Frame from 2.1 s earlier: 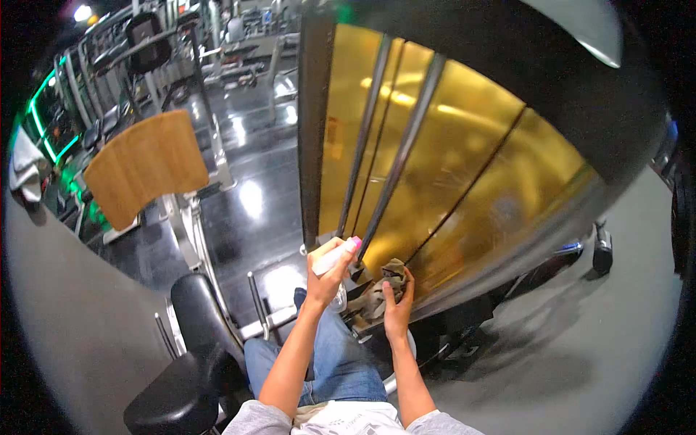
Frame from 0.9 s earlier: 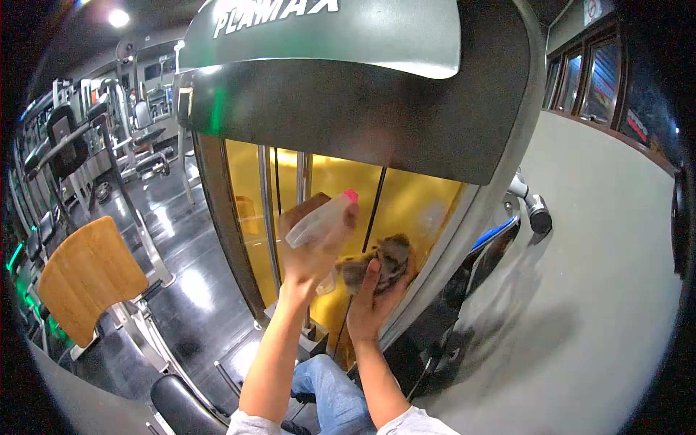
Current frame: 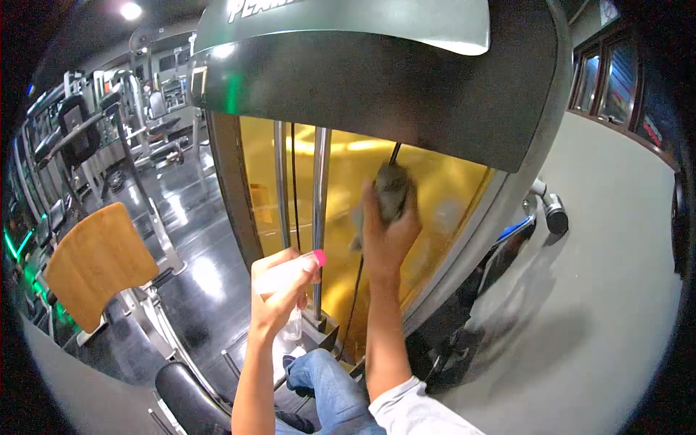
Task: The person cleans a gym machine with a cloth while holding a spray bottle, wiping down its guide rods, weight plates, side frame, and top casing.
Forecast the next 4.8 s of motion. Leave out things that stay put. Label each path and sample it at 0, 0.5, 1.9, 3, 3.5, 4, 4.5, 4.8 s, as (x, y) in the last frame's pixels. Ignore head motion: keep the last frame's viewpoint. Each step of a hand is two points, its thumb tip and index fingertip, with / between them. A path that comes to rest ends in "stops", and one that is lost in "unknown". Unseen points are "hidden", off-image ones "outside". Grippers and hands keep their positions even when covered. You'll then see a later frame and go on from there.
clear spray bottle with pink nozzle: (290, 291) (296, 326) (297, 348) (289, 335) (278, 308) (272, 222) (276, 192) (278, 182)
grey cleaning cloth: (386, 198) (343, 309) (339, 326) (338, 342) (348, 330) (339, 253) (346, 235) (347, 228)
left hand: (310, 260)/(314, 273) (308, 295)/(315, 305) (302, 321)/(310, 333) (300, 310)/(304, 327) (290, 279)/(295, 292) (284, 179)/(294, 189) (292, 144)/(291, 159) (292, 134)/(300, 152)
right hand: (369, 180)/(383, 177) (333, 297)/(338, 296) (332, 315)/(346, 310) (334, 331)/(343, 328) (344, 316)/(373, 308) (325, 260)/(366, 224) (336, 237)/(368, 209) (337, 230)/(368, 203)

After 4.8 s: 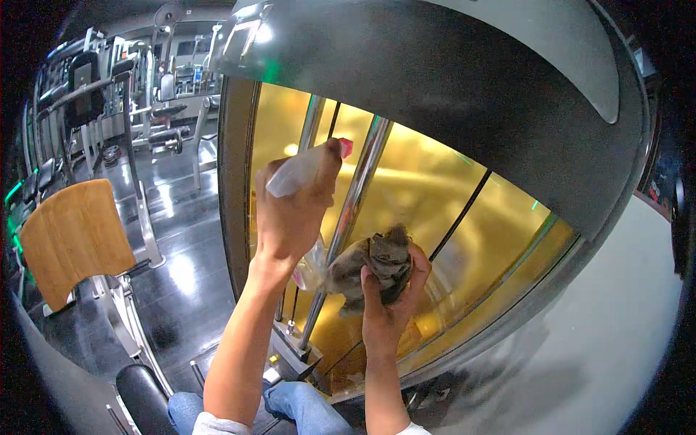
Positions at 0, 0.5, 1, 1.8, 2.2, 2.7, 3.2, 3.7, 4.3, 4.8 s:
clear spray bottle with pink nozzle: (307, 201) (297, 202) (265, 248) (251, 282) (224, 279) (234, 293) stops
grey cleaning cloth: (374, 268) (400, 177) (358, 213) (385, 170) (346, 226) (371, 185) (371, 213) (369, 252) (351, 281) (347, 205)
left hand: (339, 144)/(339, 168) (331, 147)/(324, 190) (294, 205)/(298, 232) (271, 244)/(279, 270) (232, 243)/(255, 260) (258, 263)/(266, 283) (255, 260)/(264, 281) (259, 260)/(266, 282) (258, 259)/(263, 282) (257, 260)/(261, 280)
right hand: (362, 269)/(402, 242) (390, 176)/(426, 142) (354, 205)/(370, 187) (378, 155)/(410, 133) (336, 223)/(339, 190) (358, 178)/(366, 138) (362, 214)/(361, 178) (381, 227)/(381, 224) (356, 266)/(365, 257) (353, 197)/(343, 166)

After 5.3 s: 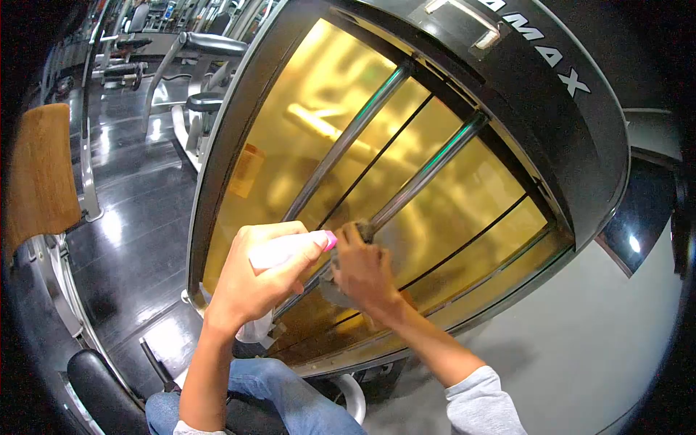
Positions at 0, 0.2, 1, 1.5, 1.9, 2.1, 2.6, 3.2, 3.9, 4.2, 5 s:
clear spray bottle with pink nozzle: (274, 276) (276, 277) (285, 279) (281, 284) (274, 283) (271, 281) (259, 274) (258, 279) (266, 292) stops
grey cleaning cloth: (348, 256) (348, 257) (357, 269) (322, 296) (373, 247) (363, 231) (306, 289) (285, 310) (299, 308) (301, 310) (283, 325)
left hand: (322, 238)/(317, 257) (326, 243)/(314, 263) (322, 254)/(311, 272) (313, 259)/(302, 280) (308, 259)/(296, 278) (304, 258)/(293, 278) (295, 247)/(285, 272) (290, 256)/(279, 276) (290, 277)/(273, 294) (284, 281)/(266, 297) (286, 284)/(269, 297)
right hand: (343, 256)/(349, 243) (345, 268)/(339, 250) (363, 257)/(373, 244) (326, 282)/(333, 272) (359, 254)/(370, 235) (348, 244)/(352, 218) (302, 289)/(303, 273) (293, 315)/(283, 299) (293, 302)/(311, 298) (306, 296)/(313, 284) (273, 319)/(285, 307)

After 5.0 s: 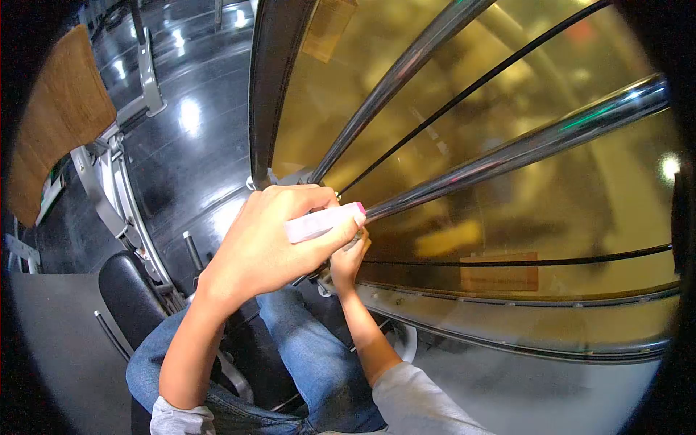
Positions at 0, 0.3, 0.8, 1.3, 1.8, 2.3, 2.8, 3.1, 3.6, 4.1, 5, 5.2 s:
clear spray bottle with pink nozzle: (315, 231) (306, 230) (295, 219) (275, 208) (283, 208) (270, 189) (303, 85) hidden outside outside (219, 138) (186, 140)
grey cleaning cloth: (349, 244) (354, 261) (351, 231) (331, 226) (354, 230) (318, 244) (461, 190) (565, 177) (587, 133) hidden (432, 112) (526, 50)
left hand: (357, 217)/(325, 230) (350, 215)/(315, 229) (333, 202)/(309, 220) (316, 188)/(293, 209) (331, 183)/(302, 212) (327, 148)/(307, 179) outside/(433, 63) unknown
right hand: (339, 233)/(357, 220) (362, 245)/(372, 233) (368, 234)/(364, 199) (327, 226)/(331, 221) (369, 230)/(366, 207) (324, 242)/(320, 225) (458, 214)/(512, 145) (550, 200)/(610, 157) (556, 147)/(629, 138) unknown

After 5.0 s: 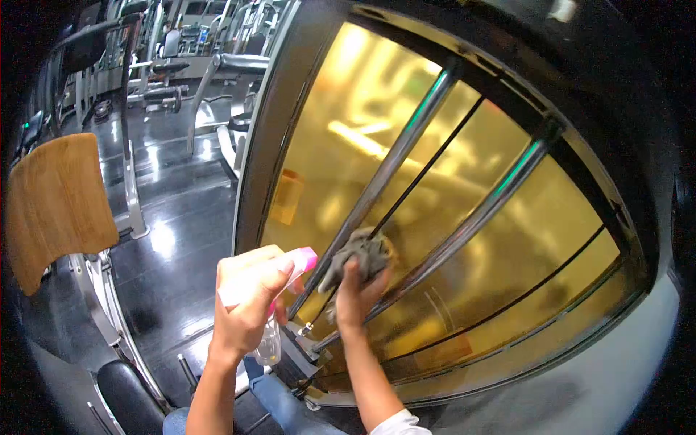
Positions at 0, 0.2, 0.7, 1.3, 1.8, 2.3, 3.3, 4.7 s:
clear spray bottle with pink nozzle: (264, 299) (247, 298) (264, 312) (275, 314) (271, 304) (277, 291) (351, 165) (248, 282)
grey cleaning cloth: (358, 259) (402, 207) (326, 300) (316, 322) (326, 302) (316, 328) (398, 218) (395, 140)
left hand: (284, 256)/(296, 279) (270, 259)/(278, 281) (293, 286)/(289, 305) (305, 288)/(299, 307) (301, 275)/(297, 299) (308, 260)/(301, 287) (382, 108)/(372, 150) (261, 233)/(282, 256)
right hand: (345, 251)/(372, 239) (400, 187)/(424, 188) (318, 296)/(332, 283) (302, 319)/(320, 309) (315, 300)/(340, 290) (311, 327)/(330, 315) (386, 221)/(424, 197) (405, 168)/(389, 117)

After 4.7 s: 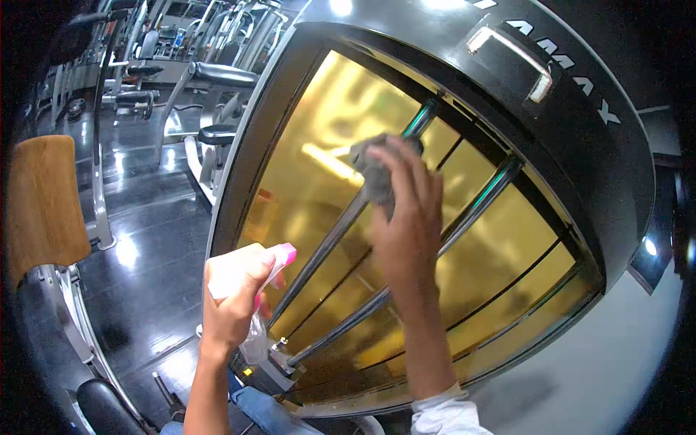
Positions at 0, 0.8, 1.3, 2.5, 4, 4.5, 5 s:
clear spray bottle with pink nozzle: (250, 296) (253, 293) (247, 293) (238, 290) (236, 292) (239, 289) (244, 287)
grey cleaning cloth: (381, 167) (349, 197) (343, 231) (341, 224) (303, 282) (330, 265) (297, 293)
right hand: (388, 192)/(378, 148) (353, 204)/(353, 188) (336, 236)/(364, 214) (340, 231)/(349, 195) (302, 287)/(312, 266) (340, 263)/(356, 255) (297, 291)/(301, 282)

